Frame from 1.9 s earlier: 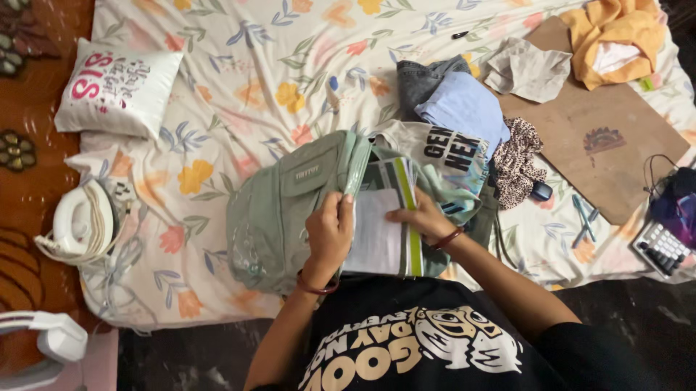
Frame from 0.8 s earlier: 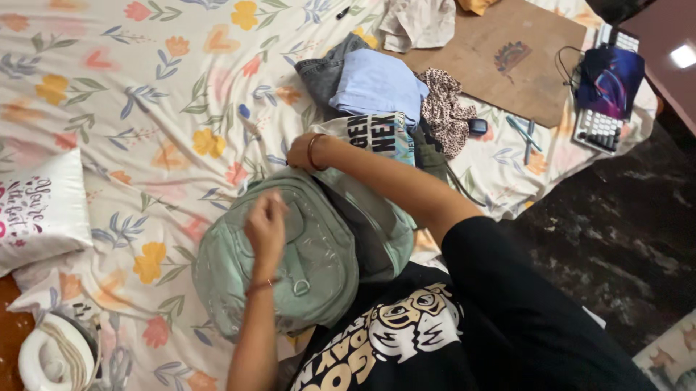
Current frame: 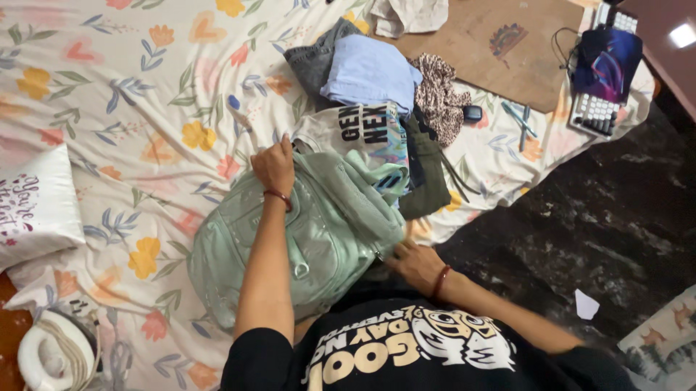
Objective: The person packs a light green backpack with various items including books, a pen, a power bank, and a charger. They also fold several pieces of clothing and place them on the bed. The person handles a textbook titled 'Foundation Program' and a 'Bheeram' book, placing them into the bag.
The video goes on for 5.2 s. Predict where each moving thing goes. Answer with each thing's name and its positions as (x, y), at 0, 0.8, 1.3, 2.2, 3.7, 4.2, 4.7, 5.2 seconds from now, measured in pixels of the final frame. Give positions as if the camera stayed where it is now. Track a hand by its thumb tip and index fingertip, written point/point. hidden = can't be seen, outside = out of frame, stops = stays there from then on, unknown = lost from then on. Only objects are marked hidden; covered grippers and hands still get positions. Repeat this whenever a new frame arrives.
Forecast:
light green backpack: (291, 239) (299, 223) (296, 212) (216, 290) (127, 378) (146, 378) outside outside
left hand: (286, 136)/(282, 151) (405, 210)/(377, 220) (375, 175)/(355, 178) outside outside outside outside outside
right hand: (394, 273)/(391, 264) (390, 282)/(395, 287) (386, 275)/(379, 264) (302, 364)/(260, 305) (178, 348)/(163, 327) outside outside outside

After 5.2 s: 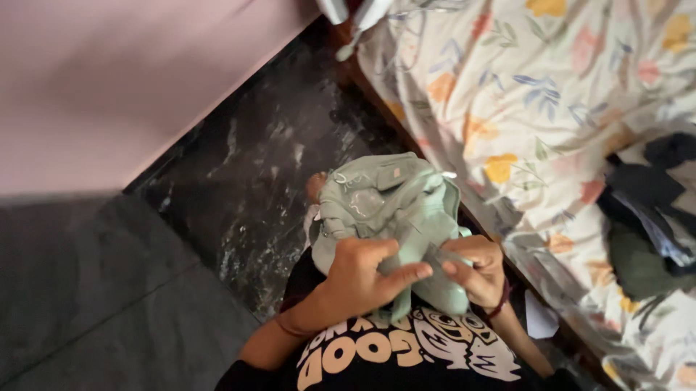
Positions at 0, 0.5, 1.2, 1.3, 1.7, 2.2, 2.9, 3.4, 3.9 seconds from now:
light green backpack: (391, 223) (296, 128) (217, 81) (242, 71) stops
white headset cable: (408, 33) (408, 33) (408, 33) (408, 33) (408, 33) (408, 33) (414, 79) (442, 94) (479, 36)
left hand: (425, 275)/(379, 275) (301, 143)/(287, 153) (182, 102)/(164, 100) (172, 91)/(148, 86) (278, 138)/(269, 128) (354, 94)/(350, 92) (407, 91)/(410, 83) (437, 101)/(446, 70) outside
right hand: (446, 264)/(455, 274) (325, 147)/(328, 152) (238, 102)/(246, 83) (254, 108)/(263, 92) (343, 139)/(356, 139) (404, 123)/(408, 123) (443, 109)/(452, 101) (446, 122)/(442, 120) (483, 96)/(515, 75)

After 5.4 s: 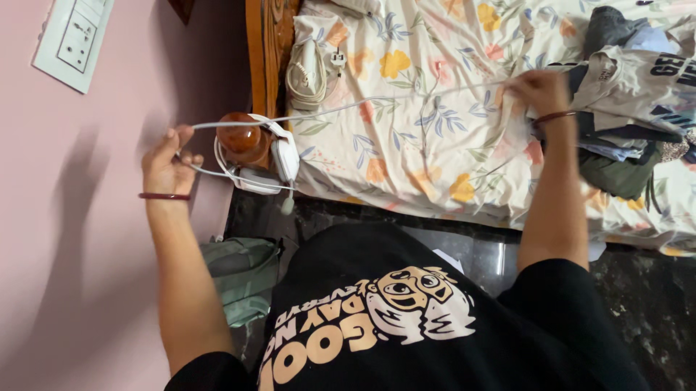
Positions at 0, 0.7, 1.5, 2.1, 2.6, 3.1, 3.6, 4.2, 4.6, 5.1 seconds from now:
white headset cable: (272, 119) (338, 148) (330, 148) (314, 185) (141, 161) (304, 117) (319, 155) (214, 148) (239, 167) (193, 139)
left hand: (169, 136)/(175, 135) (325, 131)/(333, 141) (330, 130)/(323, 123) (313, 156)/(307, 169) (81, 165)/(99, 163) (311, 113)/(302, 107) (313, 137)/(321, 133) (187, 119)/(190, 115) (251, 147)/(269, 135) (140, 119)/(157, 132)
right hand: (510, 85)/(513, 85) (346, 118)/(354, 117) (362, 181)/(355, 181) (426, 46)/(434, 50) (481, 84)/(487, 84) (408, 198)/(404, 192) (333, 126)/(340, 125) (372, 189)/(375, 190) (275, 162)/(279, 156) (332, 179)/(333, 181)

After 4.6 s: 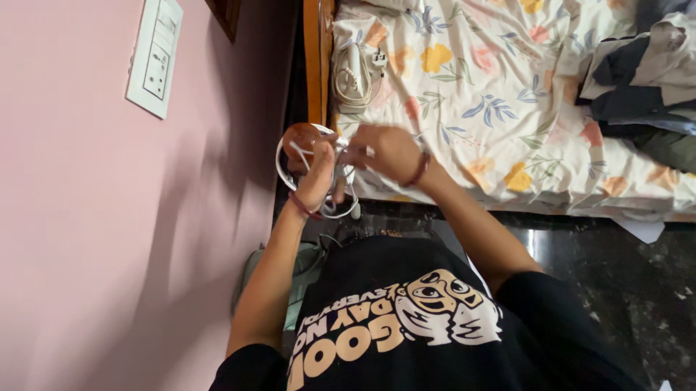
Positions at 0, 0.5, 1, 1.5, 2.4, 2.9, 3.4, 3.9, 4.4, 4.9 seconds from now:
white headset cable: (326, 168) (267, 143) (327, 174) (287, 140) (322, 170) (309, 146) (306, 150) (307, 149) (308, 150) (297, 144)
left hand: (328, 148)/(337, 135) (217, 127)/(233, 138) (330, 138)/(340, 134) (239, 119)/(259, 126) (312, 154)/(314, 152) (291, 133)/(282, 126) (284, 136)/(274, 125) (286, 141)/(295, 134) (298, 159)/(286, 142) (302, 170)/(278, 149)
right hand: (351, 162)/(353, 155) (386, 175)/(385, 177) (354, 169)/(353, 160) (366, 173)/(364, 169) (331, 170)/(322, 154) (318, 131)/(320, 112) (316, 127)/(298, 120) (314, 122)/(302, 122) (331, 148)/(321, 131) (324, 162)/(320, 138)

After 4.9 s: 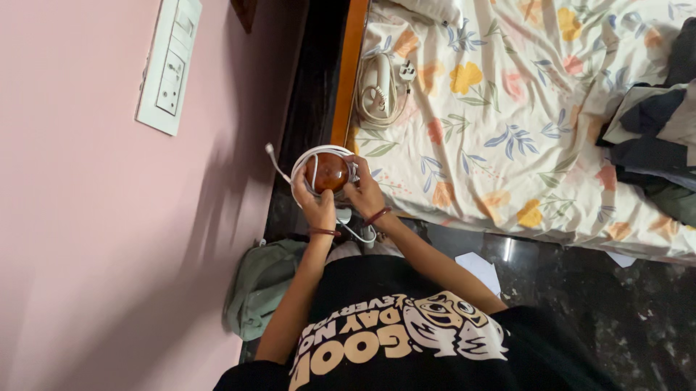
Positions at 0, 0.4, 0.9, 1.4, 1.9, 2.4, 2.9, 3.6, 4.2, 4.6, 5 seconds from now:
white headset cable: (326, 168) (332, 175) (342, 185) stops
white iron with wrapped cord: (380, 89) (380, 89) (380, 89) (380, 89) (396, 78) (448, 136) (539, 221) outside outside outside outside
left hand: (326, 192)/(303, 168) (319, 190)/(305, 166) (311, 162)/(300, 157) (275, 156)/(253, 165) (270, 214)/(258, 218) (371, 146)/(353, 132) (506, 230)/(498, 227) (648, 344)/(638, 336) outside outside outside
right hand: (350, 188)/(350, 161) (356, 177)/(355, 161) (410, 160)/(408, 155) (416, 103)/(433, 108) (376, 93)/(407, 79) (436, 145)/(444, 143) (504, 229)/(517, 229) (653, 372)/(687, 365) outside outside outside

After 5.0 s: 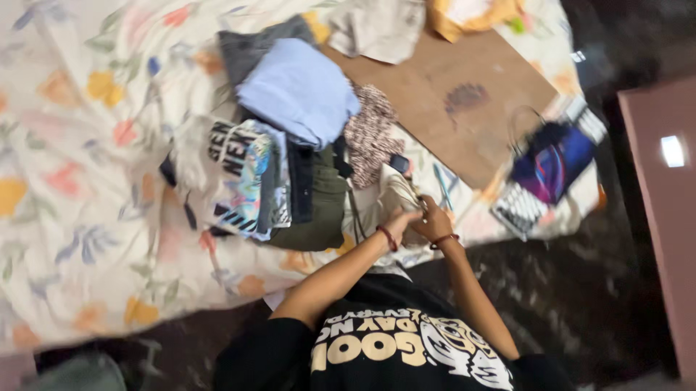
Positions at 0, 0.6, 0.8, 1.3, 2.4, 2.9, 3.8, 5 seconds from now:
white iron with wrapped cord: (400, 198) (347, 214) (347, 214) (347, 214) (347, 214) hidden hidden hidden
stack of folded clothes with printed T-shirt on top: (231, 176) (231, 176) (219, 180) (248, 169) (218, 155) outside outside outside
left hand: (418, 214)/(419, 208) (261, 254)/(271, 249) (219, 245)/(237, 239) (201, 232)/(225, 216) (178, 200)/(194, 185) (13, 333)/(22, 315) outside outside
right hand: (409, 225)/(419, 198) (266, 188)/(254, 151) (172, 213)/(159, 163) (208, 199)/(198, 144) (155, 215)/(138, 154) outside outside (32, 136)/(49, 117)

